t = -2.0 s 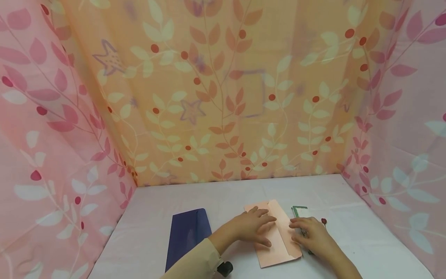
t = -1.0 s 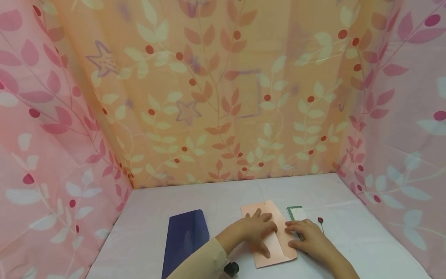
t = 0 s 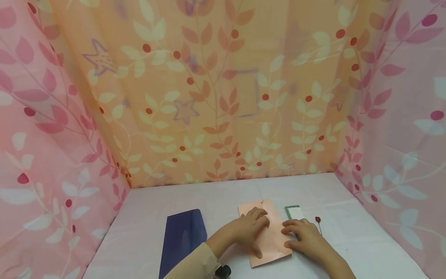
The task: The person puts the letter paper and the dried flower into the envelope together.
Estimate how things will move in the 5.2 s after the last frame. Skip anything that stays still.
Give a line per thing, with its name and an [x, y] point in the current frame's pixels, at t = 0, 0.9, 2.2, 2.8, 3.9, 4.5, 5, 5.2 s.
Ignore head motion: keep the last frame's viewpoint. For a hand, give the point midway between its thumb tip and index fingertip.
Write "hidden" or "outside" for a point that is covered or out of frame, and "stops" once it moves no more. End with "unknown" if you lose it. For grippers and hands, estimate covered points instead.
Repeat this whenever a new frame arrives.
right hand: [283, 240] [298, 222] [303, 228] [303, 228] [310, 224] [311, 219] [302, 217] [300, 218]

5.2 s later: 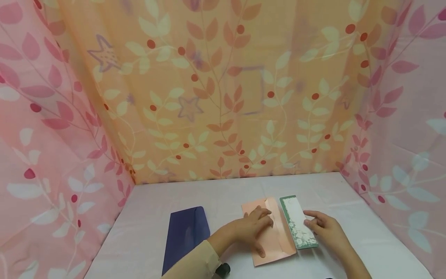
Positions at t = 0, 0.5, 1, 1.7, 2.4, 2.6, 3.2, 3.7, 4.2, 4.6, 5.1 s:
green-bordered folded letter paper: [298, 222] [292, 224] [286, 224] [282, 224] [279, 226] [278, 227] [278, 228] stops
right hand: [304, 218] [299, 220] [293, 222] [289, 223] [283, 225] [281, 226] [278, 227] [277, 229] [275, 229] stops

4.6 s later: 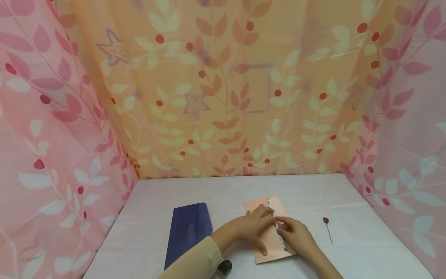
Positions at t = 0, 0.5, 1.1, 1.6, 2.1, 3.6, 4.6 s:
right hand: [276, 226] [276, 225] [277, 224] [274, 226] [272, 226] [278, 221] [298, 211]

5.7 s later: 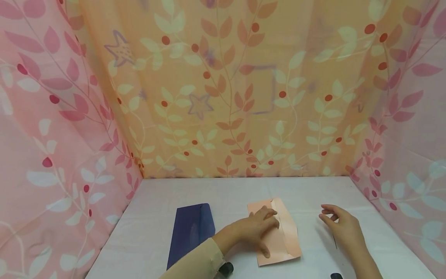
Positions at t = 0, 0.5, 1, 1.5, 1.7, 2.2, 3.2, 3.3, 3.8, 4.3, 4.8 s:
dried red flower with thin stem: [334, 235] [334, 235] [334, 235] [333, 232] [333, 231] [332, 230] [326, 222] [326, 222] [324, 222] [317, 219] [310, 217]
right hand: [321, 213] [327, 215] [329, 220] [329, 226] [330, 226] [332, 225] [326, 215] [326, 215] [324, 214] [319, 212] [313, 210]

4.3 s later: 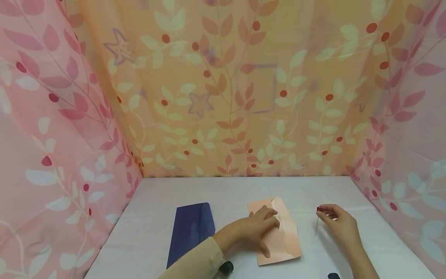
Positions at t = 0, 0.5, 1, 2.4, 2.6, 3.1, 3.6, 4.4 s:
dried red flower with thin stem: [318, 219] [311, 217] [308, 217] [295, 216] [291, 217] [285, 219] [282, 221] [280, 220]
right hand: [319, 211] [313, 209] [311, 209] [299, 208] [296, 210] [289, 214] [285, 218] [279, 220]

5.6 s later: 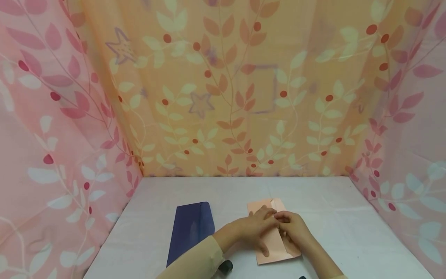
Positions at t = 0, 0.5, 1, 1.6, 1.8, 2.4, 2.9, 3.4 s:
right hand: [274, 221] [274, 223] [274, 222] [277, 222] [279, 221] [282, 219] [286, 217] [295, 219]

